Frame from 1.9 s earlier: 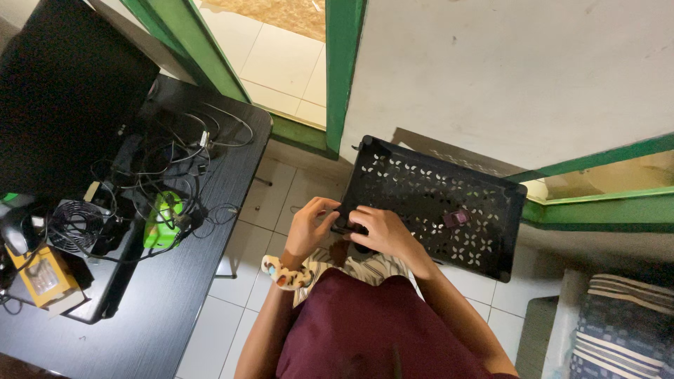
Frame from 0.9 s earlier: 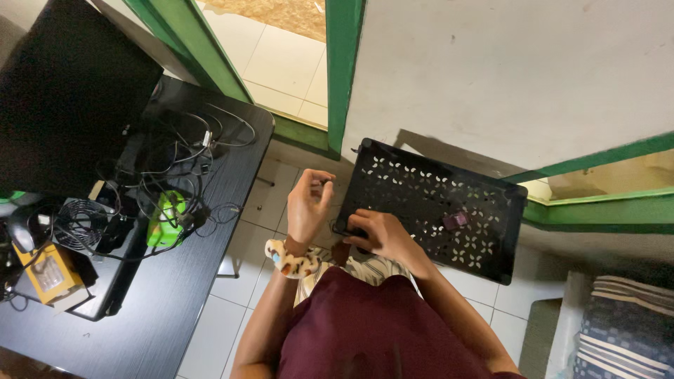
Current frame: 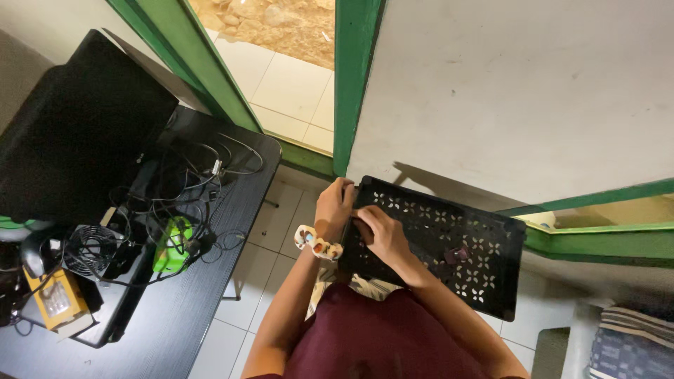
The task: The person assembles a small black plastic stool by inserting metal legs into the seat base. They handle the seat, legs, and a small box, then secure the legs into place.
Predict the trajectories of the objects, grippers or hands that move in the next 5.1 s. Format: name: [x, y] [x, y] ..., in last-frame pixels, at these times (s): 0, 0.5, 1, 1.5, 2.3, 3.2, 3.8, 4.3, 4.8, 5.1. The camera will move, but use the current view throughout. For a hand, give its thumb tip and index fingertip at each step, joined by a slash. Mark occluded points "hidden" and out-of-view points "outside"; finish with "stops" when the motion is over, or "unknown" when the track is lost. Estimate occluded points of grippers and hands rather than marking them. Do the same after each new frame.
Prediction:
black perforated plastic tray: [437, 245] [431, 246] [433, 208] [433, 208] [433, 208] [433, 208] [438, 216] [442, 213] [427, 217] [426, 222]
bunch of small black hooks: [347, 189] [358, 178] [335, 202] [325, 229] [189, 293] [180, 284] stops
left hand: [350, 185]/[349, 183] [363, 174]/[353, 174] [342, 196]/[337, 197] [332, 222]/[329, 225] [204, 281]/[201, 285] [264, 252]/[249, 229] [355, 234]/[351, 220] [353, 234]/[354, 221] [352, 211]/[347, 191] [342, 220]/[344, 200]
right hand: [357, 221]/[355, 212] [354, 221]/[349, 214] [376, 261]/[378, 232] [383, 246]/[386, 225] [214, 300]/[206, 292] [248, 256]/[241, 243] [343, 235]/[360, 230] [348, 235]/[364, 232] [414, 223]/[412, 211] [454, 242]/[438, 223]

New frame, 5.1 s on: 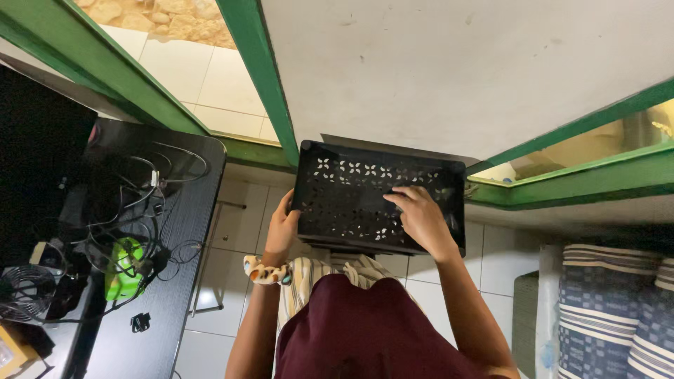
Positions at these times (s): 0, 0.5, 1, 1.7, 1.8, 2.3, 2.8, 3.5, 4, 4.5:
black perforated plastic tray: [379, 198] [383, 203] [384, 210] [382, 219] [384, 219] [387, 226] [392, 225] [379, 231] [381, 237] [372, 233]
left hand: [298, 213]/[296, 193] [300, 221]/[297, 197] [309, 176]/[301, 154] [304, 169]/[317, 175] [307, 170]/[317, 174] [305, 172]/[321, 172] [315, 172]/[323, 169] [307, 171]/[319, 175] [306, 173]/[316, 181] [277, 192]/[283, 185]
right hand: [407, 213]/[388, 197] [459, 172]/[473, 169] [458, 190]/[468, 169] [318, 175]/[313, 165] [317, 175]/[312, 166] [314, 173]/[310, 164] [319, 173]/[315, 165] [319, 182]/[304, 175] [325, 179]/[307, 171] [317, 187]/[308, 175]

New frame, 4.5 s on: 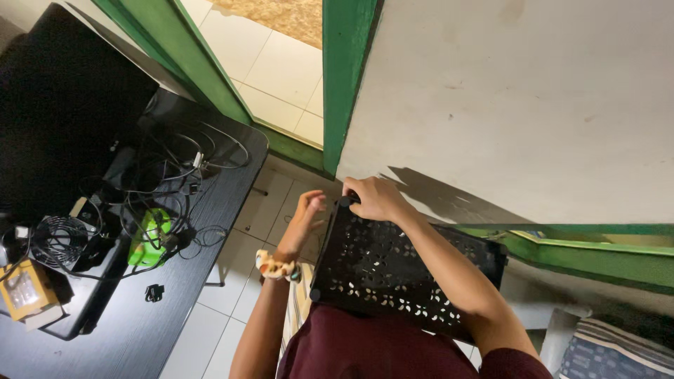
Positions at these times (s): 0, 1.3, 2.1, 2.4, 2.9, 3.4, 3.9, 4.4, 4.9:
black perforated plastic tray: [405, 268] [411, 231] [441, 226] [440, 225] [435, 226] [432, 224] [429, 223] [435, 219] [436, 218]
black tiered rack with poles: hidden [372, 280] [408, 271] [408, 272] [413, 277] [402, 274] stops
left hand: [315, 204]/[320, 197] [451, 294]/[447, 267] [506, 297]/[509, 294] [503, 297]/[505, 292] [512, 300]/[506, 286] [516, 304]/[506, 291] [512, 296]/[501, 289] [521, 302]/[511, 293] [528, 304]/[519, 289]
right hand: [357, 209]/[350, 195] [478, 266]/[479, 262] [479, 290]/[483, 283] [478, 292]/[483, 283] [472, 287]/[475, 283] [462, 290]/[466, 283] stops

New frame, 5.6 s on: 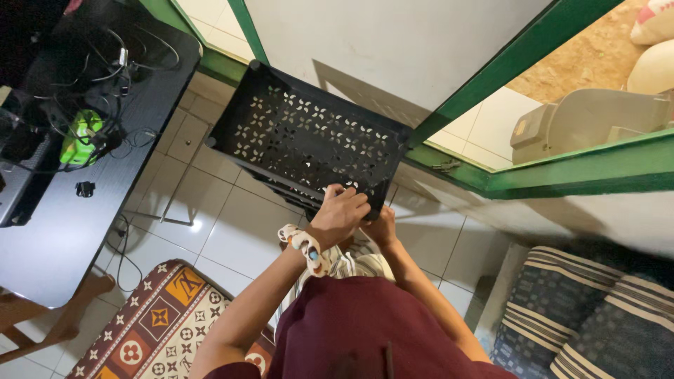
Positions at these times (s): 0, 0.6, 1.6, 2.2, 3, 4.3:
black perforated plastic tray: [310, 137] [311, 145] [203, 152] [139, 183] [130, 186] [12, 226]
black metal rod: hidden hidden [310, 130] [255, 193] [250, 195] hidden
black tiered rack with poles: [295, 198] [290, 194] [335, 171] [320, 163] [334, 159] [308, 146]
left hand: [368, 220]/[364, 213] [373, 220]/[368, 210] [295, 210]/[278, 208] [237, 223]/[220, 224] [211, 242]/[197, 235] [106, 267]/[89, 263]
right hand: [359, 215]/[362, 212] [363, 207]/[366, 203] [343, 172]/[354, 166] [333, 160]/[340, 150] [362, 166]/[367, 164] [97, 190]/[100, 183]

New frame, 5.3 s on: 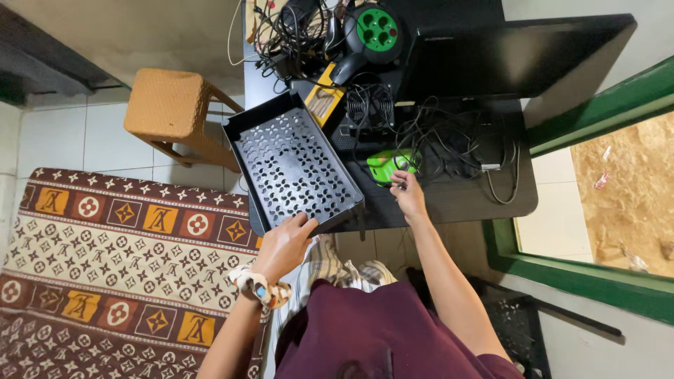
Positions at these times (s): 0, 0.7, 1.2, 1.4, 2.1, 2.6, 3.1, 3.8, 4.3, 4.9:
black perforated plastic tray: [293, 165] [281, 158] [276, 159] [268, 156] [267, 161] [258, 168] [251, 160] [273, 173] [284, 167] [290, 177]
small purple bottle: [401, 168] [382, 168] stops
black metal rod: [361, 223] [343, 226] [331, 227] [329, 215] [337, 219] [327, 199] [394, 180] [386, 171] [386, 204] [385, 224]
left hand: [314, 242]/[314, 228] [289, 229]/[291, 217] [285, 231]/[292, 218] [276, 228]/[279, 213] [275, 225]/[275, 208] [293, 202]/[278, 188] [286, 212]/[279, 198] [315, 216]/[316, 208] [336, 214]/[339, 205] [348, 200]/[345, 194]
right hand: [393, 188]/[395, 173] [342, 210]/[347, 200] [321, 201]/[317, 193] [367, 165]/[367, 160] [341, 201]/[332, 186] [318, 186]/[317, 185] [335, 185]/[334, 178] [348, 172]/[347, 167] [343, 180]/[343, 171] [364, 233]/[358, 222]

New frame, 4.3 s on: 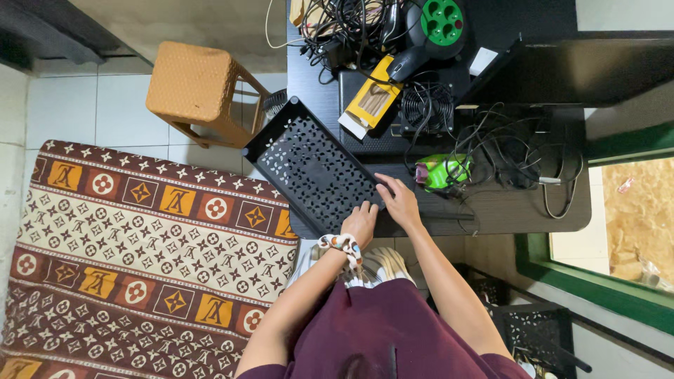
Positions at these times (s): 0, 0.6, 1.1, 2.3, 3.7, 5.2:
black perforated plastic tray: [313, 168] [319, 179] [315, 195] [333, 191] [361, 195] [361, 195]
black metal rod: [427, 216] [421, 235] [463, 230] [361, 175] [380, 170] [380, 170]
black tiered rack with poles: [527, 335] [527, 335] [527, 335] [527, 335] [576, 370] [574, 369]
left hand: [369, 222]/[373, 212] [382, 208]/[379, 201] [379, 212]/[379, 205] [353, 232]/[349, 219] [514, 321]/[515, 301] [520, 323]/[521, 300]
right hand: [380, 188]/[379, 177] [400, 245]/[395, 234] [428, 219]/[421, 198] [367, 199]/[365, 180] [512, 316]/[517, 311] [512, 321]/[517, 316]

